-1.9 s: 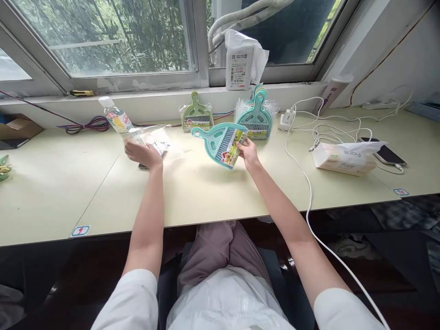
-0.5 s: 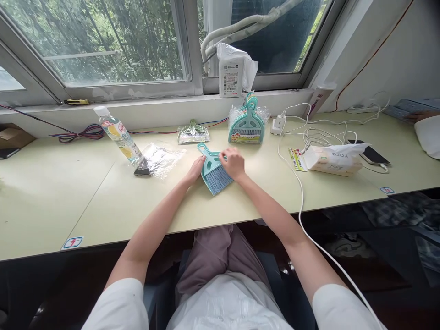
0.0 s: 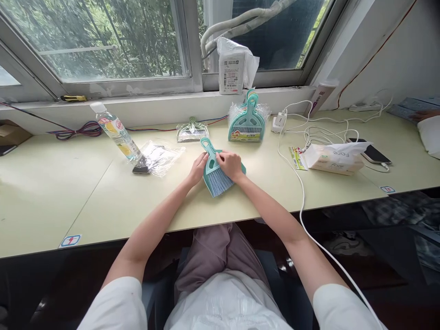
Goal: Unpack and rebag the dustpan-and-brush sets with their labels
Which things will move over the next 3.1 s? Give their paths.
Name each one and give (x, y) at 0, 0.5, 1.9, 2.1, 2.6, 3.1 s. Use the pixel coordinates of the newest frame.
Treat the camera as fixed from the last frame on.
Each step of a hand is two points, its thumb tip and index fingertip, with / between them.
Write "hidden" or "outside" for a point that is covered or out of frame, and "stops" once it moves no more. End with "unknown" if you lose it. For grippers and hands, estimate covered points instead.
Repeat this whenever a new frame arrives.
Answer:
teal dustpan: (219, 171) (210, 167) (231, 176) (229, 176) (227, 178) (226, 176)
teal hand brush: (214, 169) (245, 155) (230, 173) (229, 173) stops
left hand: (209, 154)/(214, 157) (198, 155)/(198, 162) (213, 167)/(212, 169) (204, 164)/(209, 160) (205, 165)/(213, 161) (204, 165)/(211, 163)
right hand: (217, 153)/(219, 163) (241, 135)/(238, 148) (221, 166)/(223, 163) (221, 167)/(224, 164) stops

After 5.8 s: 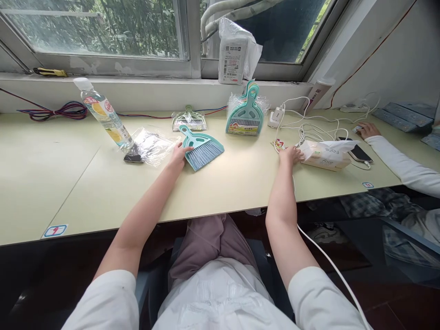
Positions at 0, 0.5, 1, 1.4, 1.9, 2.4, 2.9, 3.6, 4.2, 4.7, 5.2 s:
teal dustpan: (202, 148) (205, 149) (205, 150) (205, 152) (206, 151) (206, 138) (206, 138) (211, 137) (212, 138) (211, 143) (213, 142)
teal hand brush: (200, 147) (203, 146) (204, 145) (204, 145) (204, 145) (202, 134) (203, 135) (208, 134) (209, 135) (207, 139) (209, 139)
colorful label card: hidden (277, 122) (207, 158) (207, 160) (207, 160) (210, 144) (211, 144) (216, 142) (218, 142) stops
clear plastic bag: (154, 147) (154, 147) (154, 147) (154, 147) (154, 147) (154, 147) (154, 147) (151, 146) (179, 130) (177, 131) (178, 127)
left hand: (195, 149)/(187, 139) (198, 147)/(191, 139) (203, 147)/(200, 141) (204, 157)/(202, 142) (204, 156)/(200, 141) (199, 145)/(189, 134) (201, 146)/(191, 135) (178, 143)/(174, 136) (181, 151)/(192, 154) (180, 145)/(184, 148) (171, 146)/(180, 139)

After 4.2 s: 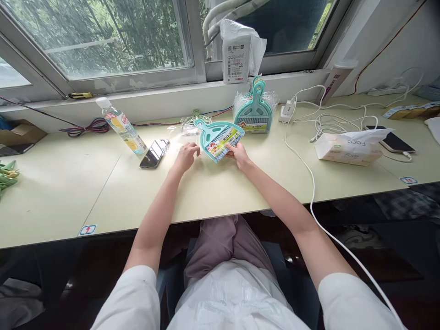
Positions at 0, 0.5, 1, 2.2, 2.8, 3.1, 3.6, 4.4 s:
clear plastic bag: (186, 135) (185, 136) (185, 132) (186, 132) (194, 126) (194, 123) (200, 122) (204, 124)
left hand: (190, 154)/(200, 156) (189, 148)/(193, 151) (180, 150)/(188, 143) (180, 146)/(188, 142) (188, 139)/(181, 132) (185, 134)/(188, 132) (198, 140)/(204, 138) (210, 142)/(211, 134)

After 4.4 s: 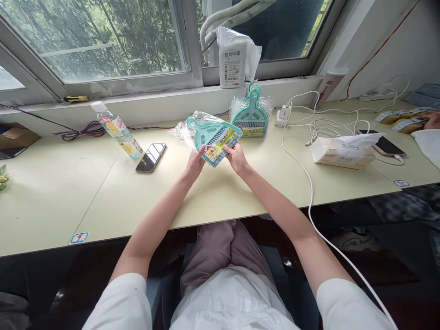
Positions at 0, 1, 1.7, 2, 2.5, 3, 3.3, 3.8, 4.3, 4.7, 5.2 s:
teal dustpan: (216, 140) (214, 139) (212, 146) (214, 147) (213, 146) (213, 148) (213, 149) (207, 151) (205, 152) (218, 139) (221, 136)
teal hand brush: (212, 138) (211, 135) (208, 141) (210, 141) (209, 142) (209, 144) (209, 144) (201, 147) (200, 148) (215, 135) (217, 132)
colorful label card: (221, 145) (221, 144) (218, 151) (220, 151) (219, 151) (215, 152) (216, 153) (214, 156) (212, 157) (223, 143) (225, 140)
clear plastic bag: (201, 128) (201, 124) (198, 131) (198, 132) (197, 132) (199, 131) (197, 133) (200, 140) (199, 139) (214, 124) (216, 121)
left hand: (207, 146)/(208, 138) (210, 147)/(204, 138) (209, 154)/(214, 152) (212, 158)/(216, 155) (208, 156)/(211, 147) (202, 154)/(209, 152) (206, 157)/(213, 155) (208, 157)/(211, 145) (210, 158)/(211, 145) (210, 155)/(210, 143) (201, 142)/(194, 133)
right hand: (223, 145)/(226, 140) (222, 144)/(226, 140) (216, 150)/(220, 145) (217, 150)/(222, 145) (216, 151)/(220, 146) (217, 151)/(221, 146) (216, 152)/(220, 147) (212, 156)/(215, 149) (211, 156)/(214, 148) (223, 145)/(229, 141) (227, 142)/(230, 138)

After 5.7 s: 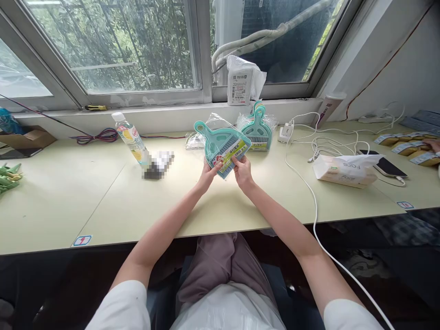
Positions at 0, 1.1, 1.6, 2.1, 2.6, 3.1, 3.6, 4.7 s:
teal dustpan: (224, 148) (224, 146) (209, 153) (210, 155) (224, 151) (223, 150) stops
teal hand brush: (221, 144) (221, 141) (205, 150) (206, 152) (221, 147) (221, 145) stops
colorful label card: (230, 155) (229, 154) (217, 159) (215, 161) (228, 158) stops
clear plastic bag: (224, 139) (225, 143) (209, 154) (211, 156) (225, 152) (224, 151) (224, 151) (223, 147)
left hand: (223, 162)/(216, 151) (223, 162)/(221, 152) (187, 146)/(205, 144) (199, 152)/(212, 148) (219, 162)/(213, 153) (217, 162)/(213, 150) (218, 165)/(217, 152) (217, 164)/(217, 153)
right hand: (232, 155)/(234, 152) (231, 154)/(233, 150) (221, 161)/(221, 156) (220, 161)/(221, 157) (229, 159)/(244, 149) (227, 159)/(239, 150) (228, 158)/(237, 149) (228, 157)/(234, 149)

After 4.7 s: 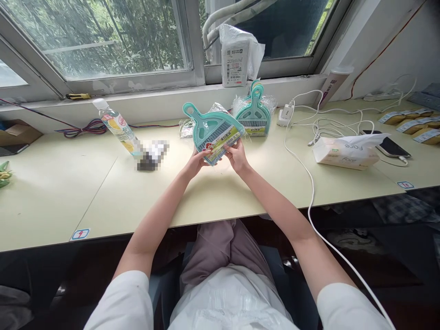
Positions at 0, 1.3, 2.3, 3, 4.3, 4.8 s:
teal dustpan: (215, 135) (206, 141) (211, 145) (213, 147) (215, 139) (219, 137)
teal hand brush: (212, 130) (203, 136) (208, 140) (211, 143) (214, 135) (218, 132)
colorful label card: (221, 143) (209, 147) (213, 151) (215, 156) (214, 150) (220, 148)
clear plastic bag: (217, 134) (208, 144) (211, 147) (214, 149) (215, 143) (219, 141)
left hand: (211, 152)/(212, 141) (195, 150)/(199, 144) (202, 156)/(207, 152) (206, 160)/(209, 149) (201, 148)/(197, 148) (208, 153)/(204, 146)
right hand: (223, 144)/(230, 135) (229, 141)/(227, 128) (227, 144)/(234, 146) (226, 148)/(230, 137) (223, 151)/(231, 139) (230, 148)/(234, 135)

